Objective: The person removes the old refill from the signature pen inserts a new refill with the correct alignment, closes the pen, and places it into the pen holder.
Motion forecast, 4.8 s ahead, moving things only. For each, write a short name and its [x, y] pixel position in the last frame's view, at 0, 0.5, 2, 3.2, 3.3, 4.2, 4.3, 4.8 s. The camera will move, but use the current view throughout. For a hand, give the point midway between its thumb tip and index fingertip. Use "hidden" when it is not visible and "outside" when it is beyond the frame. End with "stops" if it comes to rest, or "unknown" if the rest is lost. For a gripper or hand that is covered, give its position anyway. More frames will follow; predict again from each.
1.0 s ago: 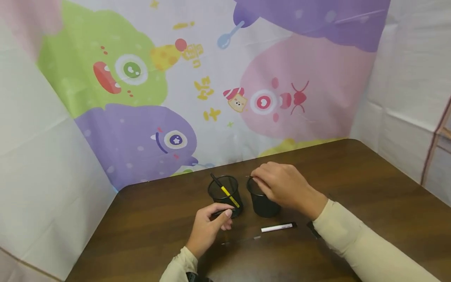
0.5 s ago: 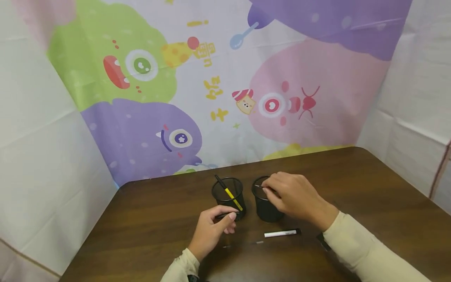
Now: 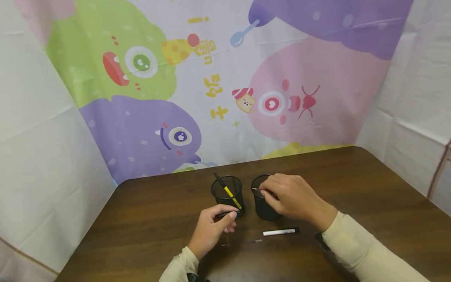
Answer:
thin pen refill: [256, 190] [260, 189] [252, 201] [245, 213] stops
right hand: [258, 189] [262, 189] [254, 201] [250, 212] [249, 211] [248, 215] stops

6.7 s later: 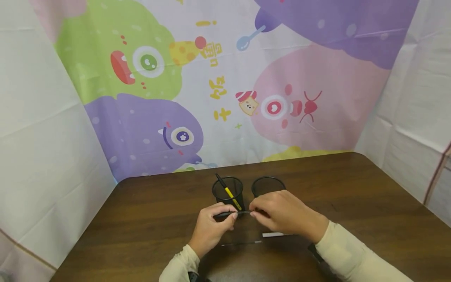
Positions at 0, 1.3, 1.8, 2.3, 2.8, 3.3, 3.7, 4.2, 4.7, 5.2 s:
right hand: [248, 209] [245, 211] [245, 213] [244, 214] [240, 211] [244, 211] [245, 211] [255, 215] [265, 230] [270, 232]

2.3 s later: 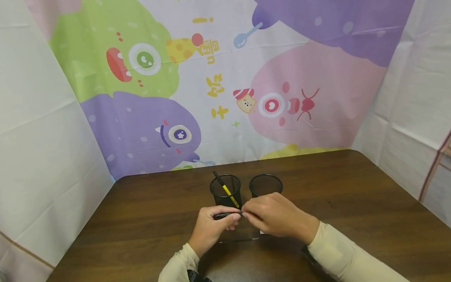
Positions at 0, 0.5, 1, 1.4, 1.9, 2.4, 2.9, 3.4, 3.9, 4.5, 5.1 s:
black pen grip section: [223, 215] [222, 215] [219, 212] [220, 213] [218, 212] [218, 212] [218, 212] [219, 211] [218, 211] [216, 212] [213, 210]
white pen barrel: [262, 233] [262, 233] [262, 233] [262, 233] [262, 233] [263, 232] [264, 235] [263, 231] [258, 224] [258, 218] [256, 207]
left hand: [236, 210] [236, 210] [231, 208] [231, 208] [230, 207] [230, 208] [230, 208] [230, 208] [229, 207] [229, 206] [226, 204]
right hand: [241, 211] [238, 209] [242, 208] [242, 209] [252, 213] [262, 227] [268, 229] [266, 228] [261, 222] [259, 216] [258, 207]

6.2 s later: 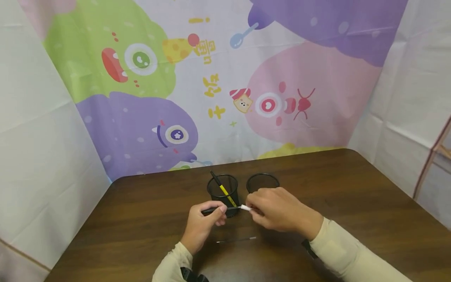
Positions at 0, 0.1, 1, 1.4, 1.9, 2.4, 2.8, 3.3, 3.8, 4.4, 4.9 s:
white pen barrel: [246, 208] [246, 207] [243, 209] [241, 211] [241, 210] [240, 212] [239, 213] [238, 212] [235, 211] [242, 211] [236, 211]
right hand: [249, 206] [249, 207] [245, 208] [244, 209] [244, 209] [243, 209] [242, 211] [239, 210] [235, 209] stops

